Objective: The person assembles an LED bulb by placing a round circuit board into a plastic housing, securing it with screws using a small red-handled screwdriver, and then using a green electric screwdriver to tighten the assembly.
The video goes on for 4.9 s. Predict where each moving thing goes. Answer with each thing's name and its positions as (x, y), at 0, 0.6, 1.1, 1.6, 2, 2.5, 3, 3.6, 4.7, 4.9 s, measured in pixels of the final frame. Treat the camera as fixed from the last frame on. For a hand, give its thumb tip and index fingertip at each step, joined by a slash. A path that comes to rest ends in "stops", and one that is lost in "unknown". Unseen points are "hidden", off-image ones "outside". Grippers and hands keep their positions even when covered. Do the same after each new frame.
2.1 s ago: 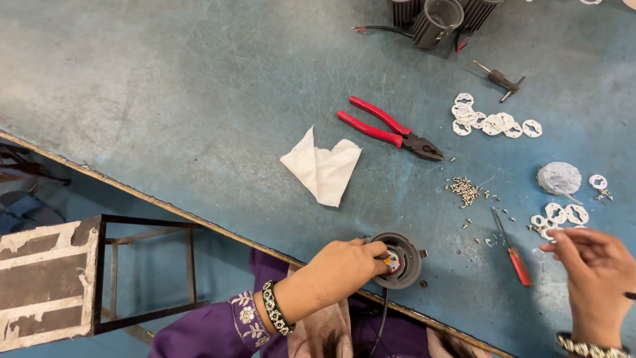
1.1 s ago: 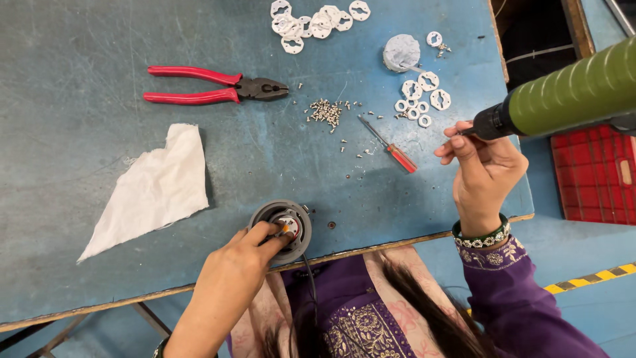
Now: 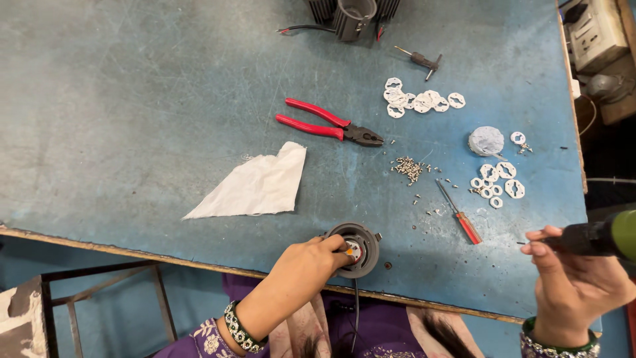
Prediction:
grey round lamp housing: (352, 251) (345, 249) (348, 252) (357, 257) (359, 257) (369, 260) stops
green electric screwdriver: (606, 237) outside outside (574, 225) (510, 243) (456, 261) (428, 257) (419, 244) (416, 253) (421, 254)
left hand: (335, 271)/(352, 259) (329, 268)/(351, 252) (329, 271)/(350, 257) (333, 277)/(349, 267) (338, 277)/(347, 271) (345, 278)/(343, 275) (351, 270)/(347, 262) (350, 276)/(342, 277) (351, 273)/(347, 266) (352, 273)/(348, 266)
right hand: (540, 236)/(548, 233) (523, 215)/(542, 207) (510, 220)/(537, 193) (586, 282)/(575, 216) (546, 303)/(520, 275) (482, 267)/(481, 271) (461, 294)/(433, 256) (473, 280)/(418, 220) (438, 233)/(411, 246) (449, 241)/(420, 247)

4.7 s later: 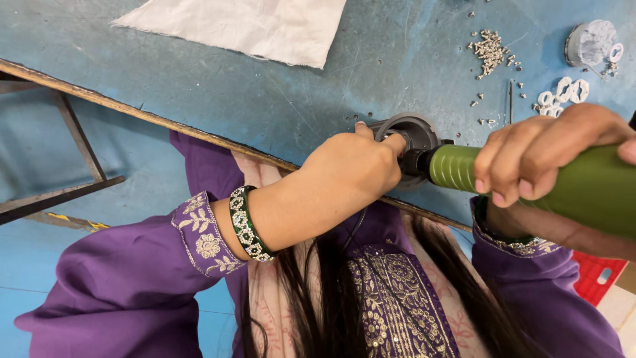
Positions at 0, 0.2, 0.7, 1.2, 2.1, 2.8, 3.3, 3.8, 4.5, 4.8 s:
grey round lamp housing: (406, 151) (407, 151) (400, 147) (409, 144) (402, 154) (395, 154) (398, 149) (396, 150) stops
round white LED board: hidden hidden (394, 147) (400, 146) (393, 151) (380, 150) stops
small red-handled screwdriver: (511, 107) (511, 107) (511, 107) (511, 107) (511, 107) (511, 107) (511, 107) (518, 144) (471, 181) (445, 166)
green electric screwdriver: (532, 177) (538, 180) (628, 182) (623, 192) hidden hidden hidden hidden hidden hidden
left hand: (376, 165)/(373, 155) (378, 164)/(375, 155) (367, 162)/(369, 159) (373, 157)/(386, 144) (363, 166)/(382, 138) (371, 166)/(369, 159) (367, 159)/(370, 141) (364, 157)/(361, 147) stops
right hand: (634, 168)/(573, 172) outside/(590, 178) outside (632, 260)/outside (491, 204)/(544, 156) (387, 182)/(397, 145) (462, 159)/(487, 132) (513, 167)/(522, 159) (495, 210)/(507, 180) (463, 190)/(476, 163)

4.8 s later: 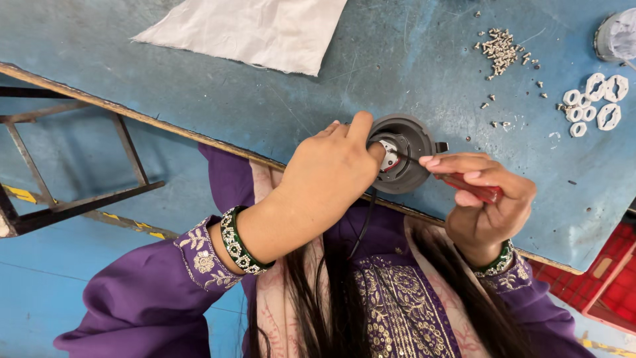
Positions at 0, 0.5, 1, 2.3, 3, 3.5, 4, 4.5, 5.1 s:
grey round lamp housing: (397, 154) (397, 154) (395, 153) (395, 156) (394, 153) (395, 156) (391, 162) (393, 168) (388, 161)
round white LED board: (388, 155) (386, 154) (386, 153) (383, 156) (383, 151) (383, 157) (383, 161) (380, 167) (376, 159)
small red-handled screwdriver: (447, 176) (443, 177) (444, 143) (435, 176) (434, 121) (427, 131) (546, 174) (425, 108) (425, 108)
left hand: (363, 163)/(364, 157) (361, 162)/(362, 156) (360, 161)/(358, 157) (356, 161)/(356, 157) (359, 154)/(356, 154) (352, 158)/(352, 155) (347, 183)/(351, 163) (348, 201)/(356, 164) (322, 209)/(363, 142)
right hand: (464, 202)/(481, 173) (459, 204)/(479, 175) (468, 139)/(475, 124) (437, 181)/(462, 163) (449, 107)/(456, 101) (428, 124)/(431, 111) (584, 189)/(581, 164) (412, 218)/(438, 184) (371, 196)/(387, 151)

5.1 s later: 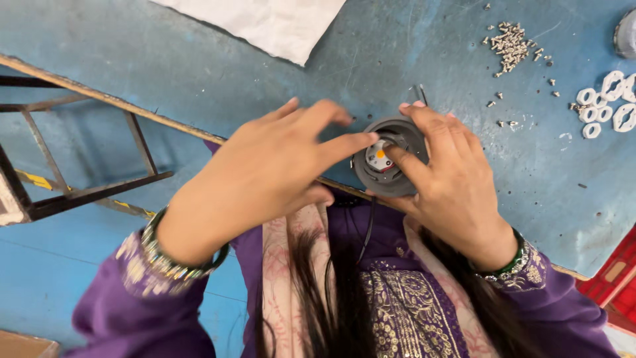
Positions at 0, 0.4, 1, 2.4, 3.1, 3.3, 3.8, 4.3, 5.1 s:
grey round lamp housing: (392, 157) (393, 158) (396, 161) (396, 160) (404, 164) (403, 164) (402, 165) stops
round white LED board: (380, 155) (382, 155) (389, 155) (389, 156) (395, 163) (394, 163) (391, 159) (385, 161) (383, 160)
small red-handled screwdriver: (421, 94) (421, 94) (421, 94) (421, 94) (421, 94) (464, 147) (551, 210) (439, 178) (439, 162)
left hand: (322, 205)/(365, 138) (359, 189)/(368, 158) (369, 174)/(372, 161) (367, 166)/(370, 155) (373, 164)/(373, 157) (375, 162)/(371, 159) (371, 166)/(363, 163) (365, 164)/(357, 161) (364, 169)/(354, 169)
right hand: (373, 192)/(391, 146) (381, 194)/(390, 150) (391, 185)/(400, 145) (397, 185)/(400, 148) (442, 177)/(464, 149) (470, 169)/(480, 153) (596, 235)/(587, 209) (459, 182)/(492, 180) (450, 165)/(484, 150)

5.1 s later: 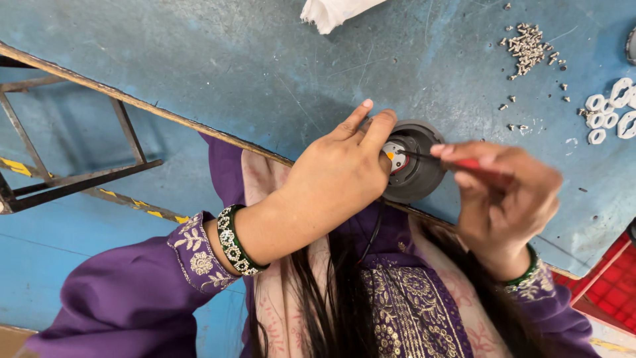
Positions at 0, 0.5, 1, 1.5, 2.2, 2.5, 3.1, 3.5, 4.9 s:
grey round lamp housing: (408, 161) (412, 162) (410, 162) (407, 157) (397, 162) stops
small red-handled screwdriver: (457, 163) (450, 116) (463, 167) (447, 113) (509, 127) stops
left hand: (374, 165)/(363, 165) (369, 164)/(361, 165) (370, 165)/(363, 164) (366, 160)/(360, 162) (355, 177)/(360, 165) (355, 183)/(360, 169) (358, 174)/(364, 165) (353, 180)/(360, 167) (369, 193)/(374, 163)
right hand: (465, 165)/(502, 151) (455, 102)/(480, 80) (483, 175)/(517, 160) (456, 103)/(476, 81) (460, 166)/(477, 130) (418, 203)/(408, 149) (428, 176)/(407, 142) (422, 190)/(402, 144) (418, 173)/(408, 141)

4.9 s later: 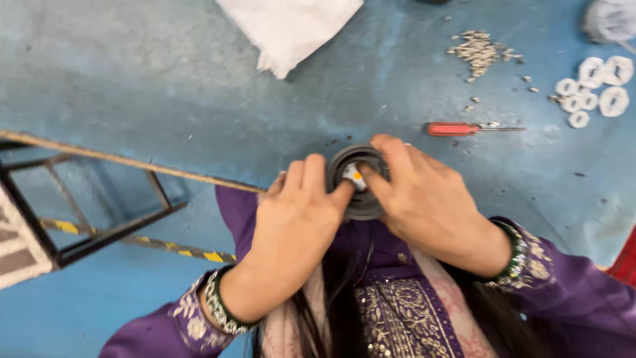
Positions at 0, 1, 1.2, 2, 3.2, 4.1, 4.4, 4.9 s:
grey round lamp housing: (360, 181) (368, 180) (371, 182) (381, 184) stops
small red-handled screwdriver: (474, 128) (474, 128) (474, 128) (474, 128) (433, 190) (401, 179) (398, 179) (510, 182)
left hand: (340, 215)/(339, 187) (352, 194)/(354, 172) (351, 198)/(355, 175) (357, 199)/(354, 180) (353, 204)/(352, 192) (352, 203)/(350, 189) (350, 205)/(350, 186) (349, 203)/(359, 177)
right hand: (381, 191)/(365, 162) (376, 209)/(374, 171) (385, 211)/(383, 187) (386, 220)/(378, 173) (607, 242)/(513, 249) (518, 205)/(488, 227) (521, 220)/(490, 238) (633, 219)/(595, 225)

